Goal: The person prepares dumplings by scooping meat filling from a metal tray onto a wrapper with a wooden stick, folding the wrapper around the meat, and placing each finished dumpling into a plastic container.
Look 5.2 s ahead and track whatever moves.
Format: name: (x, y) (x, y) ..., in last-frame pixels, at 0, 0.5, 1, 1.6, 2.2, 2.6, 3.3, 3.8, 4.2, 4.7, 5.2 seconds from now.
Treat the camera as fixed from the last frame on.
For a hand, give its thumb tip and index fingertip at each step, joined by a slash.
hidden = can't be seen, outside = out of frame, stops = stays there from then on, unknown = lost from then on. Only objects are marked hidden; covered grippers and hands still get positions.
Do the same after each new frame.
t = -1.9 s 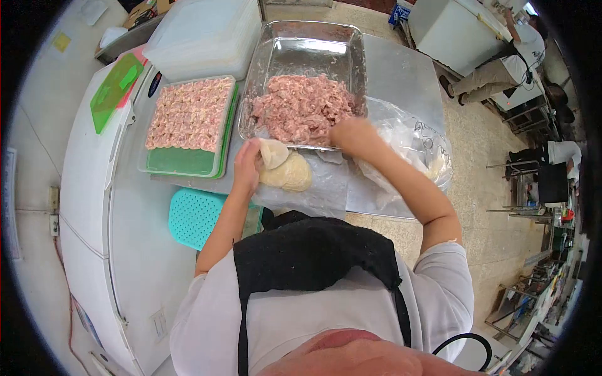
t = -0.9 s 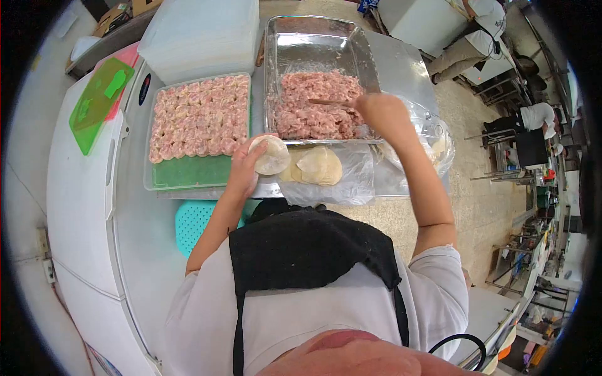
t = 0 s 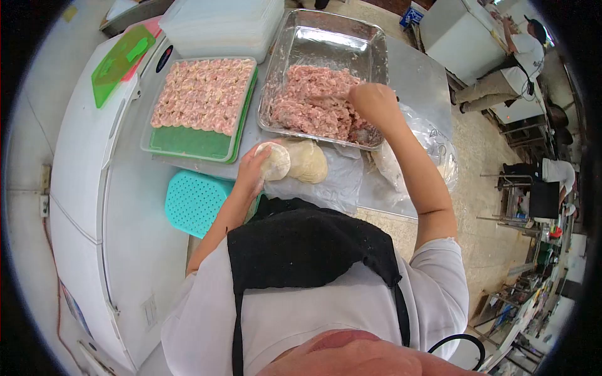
wooden stick: (331, 97) (329, 95) (322, 96) (299, 109) (295, 95) (309, 104) (307, 105) (299, 125) (296, 101) (316, 113) (363, 117)
round dumpling wrapper: (273, 161) (246, 163) (240, 156) (241, 155) (254, 161) (257, 166) (248, 102) (229, 106) (272, 97) (285, 96) (324, 106)
left hand: (270, 145)/(277, 139) (242, 147)/(252, 142) (237, 140)/(249, 136) (239, 138)/(251, 135) (248, 145)/(258, 139) (251, 152)/(260, 145) (235, 91)/(241, 81) (219, 97)/(224, 88) (247, 73)/(274, 71) (256, 68)/(285, 75) (332, 110)/(327, 73)
right hand: (347, 96)/(362, 99) (355, 93)/(357, 94) (343, 98)/(346, 102) (333, 115)/(338, 119) (307, 99)/(311, 101) (330, 107)/(333, 107) (321, 108)/(328, 111) (306, 122)/(318, 129) (304, 108)/(306, 108) (338, 126)/(342, 122) (380, 132)/(374, 129)

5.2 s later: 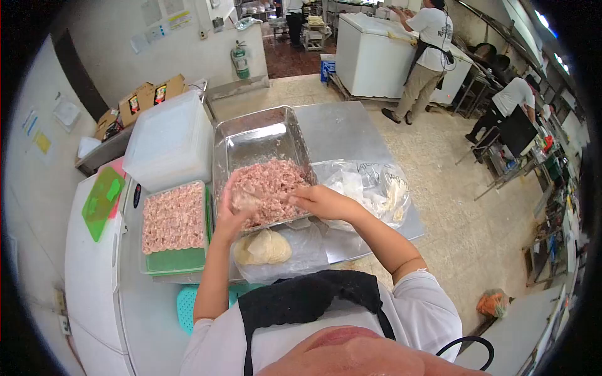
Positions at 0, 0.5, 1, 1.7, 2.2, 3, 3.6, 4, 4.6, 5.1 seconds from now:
wooden stick: (277, 196) (273, 197) (282, 198) (269, 202) (254, 203) (272, 199) (253, 218) (243, 224) (269, 228) (267, 200)
round dumpling wrapper: (246, 201) (242, 205) (249, 200) (226, 204) (233, 197) (242, 209) (162, 237) (196, 254) (203, 248) (201, 247)
left hand: (251, 201)/(240, 176) (260, 203)/(255, 195) (264, 204)/(255, 189) (235, 213)/(232, 187) (238, 209)/(239, 194) (257, 211)/(248, 199) (165, 245)/(157, 231) (193, 262)/(183, 239) (202, 252)/(189, 229) (203, 252)/(195, 233)
right hand: (292, 200)/(292, 199) (293, 198)/(289, 191) (299, 197)/(296, 198) (288, 209)/(291, 207) (271, 213)/(275, 209) (294, 198)/(294, 192) (258, 225)/(258, 223) (254, 241)/(251, 240) (279, 245)/(276, 243) (280, 194)/(290, 192)

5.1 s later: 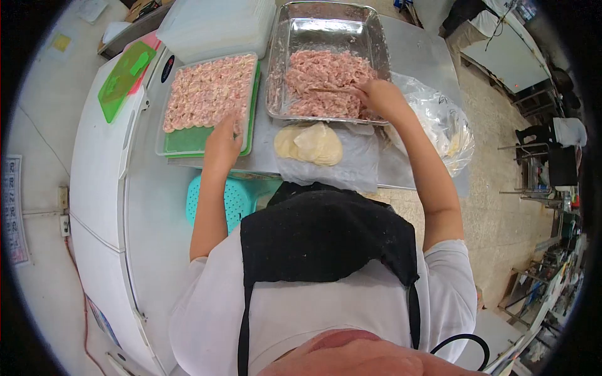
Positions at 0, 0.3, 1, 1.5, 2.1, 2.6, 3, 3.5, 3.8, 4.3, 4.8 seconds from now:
wooden stick: (337, 90) (324, 111) (302, 111) (302, 89) (326, 90) (368, 82) (356, 91) (373, 84) (300, 106) (283, 134) (304, 133)
round dumpling wrapper: hidden (318, 138) (270, 129) (247, 90) (301, 73) (327, 77) (315, 88) (294, 93) (257, 111) (213, 136) (236, 144)
left hand: (241, 134)/(237, 108) (319, 139)/(318, 128) (264, 117)/(265, 114) (232, 80)/(242, 75) (260, 49)/(299, 50) (334, 76)/(324, 51) (328, 97)/(325, 84) (313, 99)/(306, 82) (271, 112)/(258, 99) (217, 147)/(215, 124) (240, 140)/(231, 103)
right hand: (355, 88)/(365, 91) (334, 108)/(338, 109) (321, 113)/(324, 114) (313, 91)/(320, 98) (350, 104)/(349, 99) (392, 91)/(388, 92) (379, 98)/(372, 92) (395, 97)/(392, 94) (333, 114)/(334, 106) (300, 150)/(304, 139) (320, 150)/(326, 141)

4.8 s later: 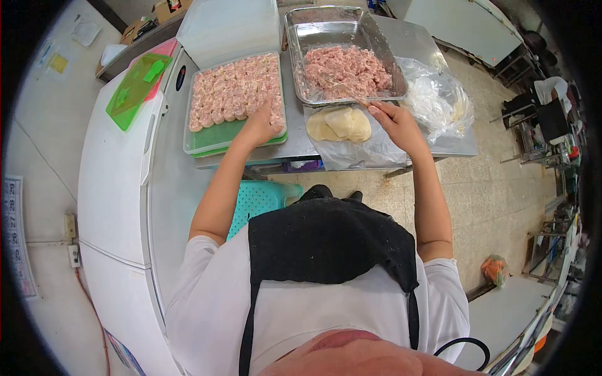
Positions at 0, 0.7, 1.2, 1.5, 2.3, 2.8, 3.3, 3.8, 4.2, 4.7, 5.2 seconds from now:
wooden stick: (354, 98) (355, 86) (361, 90) (342, 93) (337, 87) (351, 60) (366, 66) (394, 55) (390, 61) (372, 69) (349, 81)
round dumpling wrapper: hidden hidden (346, 115) (318, 109) (271, 78) (332, 49) (346, 63) (345, 49) (342, 68) (333, 73) (325, 69)
left hand: (280, 123)/(268, 91) (338, 114)/(336, 97) (345, 113)/(342, 113) (305, 99)/(308, 98) (260, 74)/(262, 70) (315, 37)/(325, 29) (308, 43)/(329, 41) (340, 35)/(332, 33) (358, 76)/(346, 58) (346, 77)/(336, 72) (338, 79)/(337, 65)
right hand: (372, 107)/(371, 104) (371, 85)/(372, 86) (369, 84)/(372, 88) (356, 92)/(359, 94) (346, 87)/(353, 92) (361, 65)/(362, 70) (388, 71)/(384, 68) (402, 59)/(397, 60) (411, 68)/(402, 70) (394, 75)/(390, 72) (369, 88)/(363, 85)

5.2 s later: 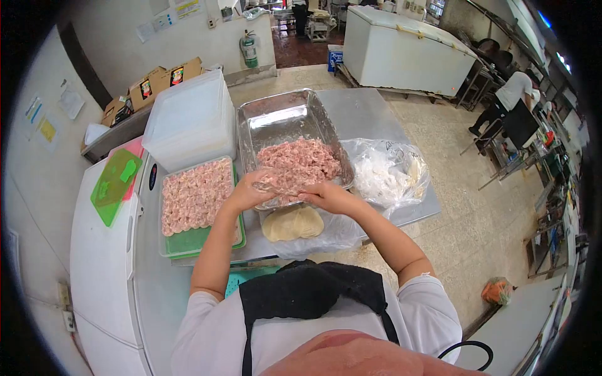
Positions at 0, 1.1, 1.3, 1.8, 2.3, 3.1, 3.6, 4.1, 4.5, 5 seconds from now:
wooden stick: (286, 192) (304, 167) (329, 165) (295, 179) (242, 212) (283, 197) (301, 192) (310, 178) (297, 197) (285, 199)
round dumpling wrapper: (263, 183) (277, 175) (281, 173) (269, 184) (205, 223) (219, 227) stops
left hand: (276, 192)/(275, 176) (289, 178)/(280, 168) (292, 179)/(279, 159) (285, 190)/(277, 174) (216, 231)/(205, 213) (213, 228)/(204, 203) (239, 210)/(236, 203) (287, 214)/(285, 212) (279, 212)/(278, 210) (279, 214)/(276, 212)
right hand: (305, 196)/(301, 192) (329, 171)/(330, 171) (348, 166)/(349, 166) (317, 180)/(315, 175) (264, 215)/(264, 208) (302, 207)/(303, 211) (312, 182)/(317, 181) (312, 175)/(320, 175) (304, 190)/(313, 192) (294, 195)/(303, 196)

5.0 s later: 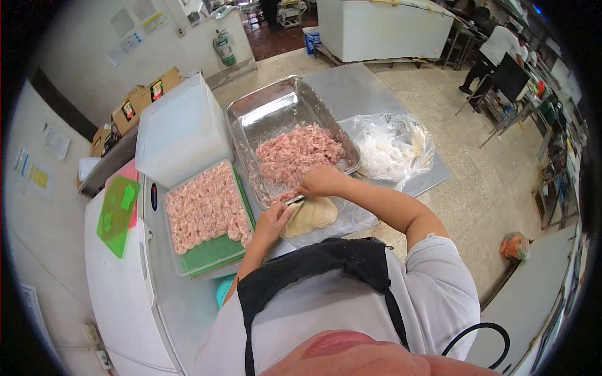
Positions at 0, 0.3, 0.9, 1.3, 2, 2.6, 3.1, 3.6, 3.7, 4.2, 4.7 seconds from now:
wooden stick: (293, 193) (310, 163) (329, 158) (318, 166) (319, 162) (311, 150) (350, 161) (313, 156) (312, 159) (300, 159) (333, 148)
round dumpling wrapper: (294, 207) (294, 209) (279, 169) (253, 172) (265, 169) (279, 158) (264, 162) (286, 170) (285, 172) (273, 171) (288, 165)
left hand: (291, 210)/(287, 207) (292, 213)/(290, 204) (274, 165)/(275, 160) (239, 169)/(240, 161) (237, 165)/(255, 155) (245, 153)/(266, 140) (274, 158)/(253, 149) (298, 173)/(290, 154) (299, 171)/(289, 159) (286, 173)/(280, 167) (306, 171)/(293, 147)
right hand: (302, 187)/(311, 186) (317, 163)/(325, 161) (333, 158)/(343, 157) (323, 166)/(328, 168) (331, 157)/(338, 153) (337, 149)/(327, 146) (357, 148)/(364, 145) (333, 145)/(335, 146) (330, 157)/(326, 155) (321, 156)/(320, 151) (351, 148)/(346, 145)

